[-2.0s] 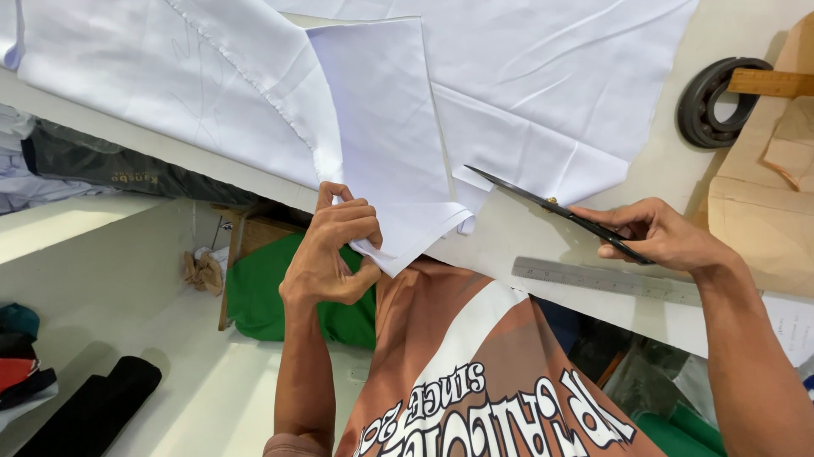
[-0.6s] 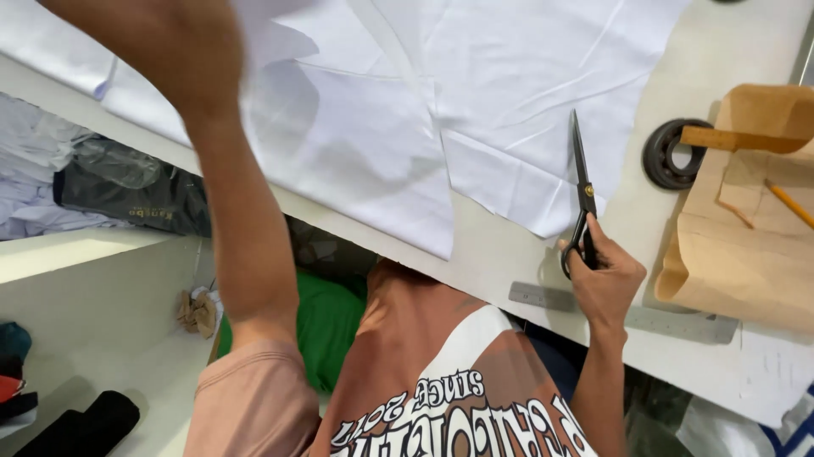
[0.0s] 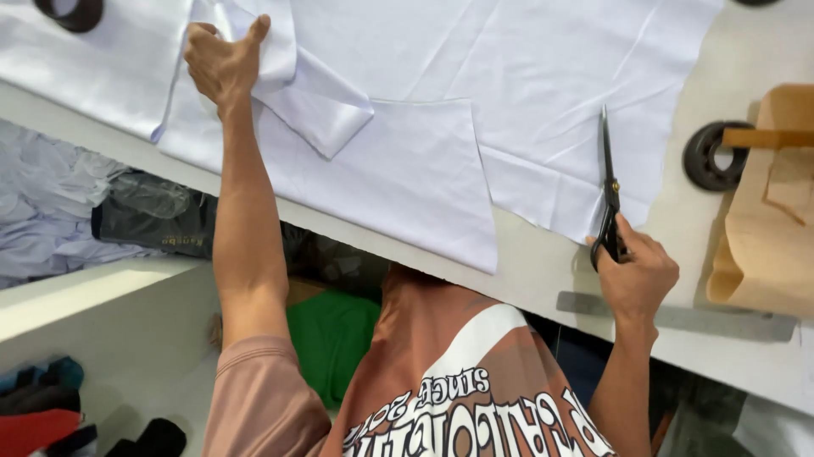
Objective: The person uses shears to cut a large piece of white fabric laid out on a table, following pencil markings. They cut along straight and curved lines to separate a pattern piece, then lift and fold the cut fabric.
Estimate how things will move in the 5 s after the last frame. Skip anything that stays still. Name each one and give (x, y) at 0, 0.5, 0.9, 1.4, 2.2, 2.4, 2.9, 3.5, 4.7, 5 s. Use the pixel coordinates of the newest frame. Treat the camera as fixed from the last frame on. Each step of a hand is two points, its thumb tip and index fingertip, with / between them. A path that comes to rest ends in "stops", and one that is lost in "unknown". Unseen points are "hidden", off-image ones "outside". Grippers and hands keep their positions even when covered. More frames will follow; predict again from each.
black tailor's shears: (612, 189) (613, 191) (606, 197) (606, 197) (606, 197) (606, 197) (606, 197) (602, 188) (614, 158) (614, 158)
white fabric offcut: (295, 86) (336, 44) (587, 279) outside outside outside hidden hidden hidden hidden
white fabric pattern piece with pencil marks: (356, 175) (356, 175) (356, 175) (356, 175) (356, 175) (356, 175) (356, 175) (356, 175) (356, 175) (342, 161)
large white fabric sheet: (432, 51) (432, 51) (432, 51) (432, 51) (432, 51) (432, 51) (432, 51) outside outside outside
dark ring fabric weight: (70, 9) (70, 9) (70, 9) (70, 9) (70, 9) (70, 9) (70, 9) outside outside outside
left hand: (266, 24)/(214, 37) (336, 25)/(286, 49) (577, 292)/(552, 278) (598, 292)/(593, 291) (585, 300)/(581, 302) (505, 252)/(502, 249) (197, 65)/(188, 53) outside outside (219, 56)/(215, 47)
right hand: (595, 244)/(617, 220) (575, 237)/(598, 220) (546, 284)/(565, 252) outside outside (691, 243)/(711, 235) (584, 191)/(615, 182) (578, 123)/(640, 116) (521, 137)/(531, 127) (469, 128)/(484, 118)

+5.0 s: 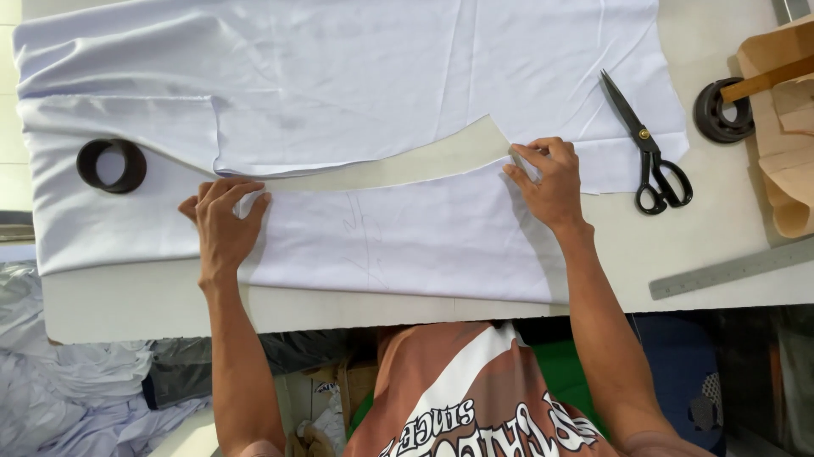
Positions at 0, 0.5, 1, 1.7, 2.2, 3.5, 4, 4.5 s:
white fabric pattern piece with pencil marks: (401, 239) (398, 238) (395, 238) (397, 238) (397, 239) (461, 259) (455, 370) (469, 245)
left hand: (267, 196)/(261, 190) (271, 204)/(266, 202) (273, 209)/(269, 203) (271, 206)/(270, 193) (271, 208)/(269, 192) (315, 292)/(312, 290) outside (330, 186)/(295, 196)
right hand: (507, 164)/(515, 150) (508, 173)/(510, 169) (510, 168)/(510, 168) (517, 169)/(515, 169) (522, 179)/(518, 181) (712, 288)/(683, 286) unknown

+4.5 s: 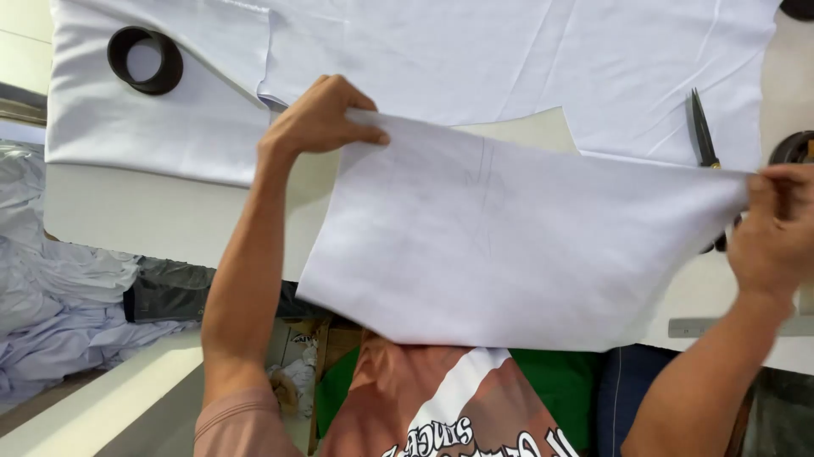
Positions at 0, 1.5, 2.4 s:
left hand: (384, 136)/(345, 137) (331, 284)/(316, 294) (404, 241)/(389, 227)
right hand: (766, 175)/(768, 173) (489, 247)/(505, 212) (535, 254)/(552, 230)

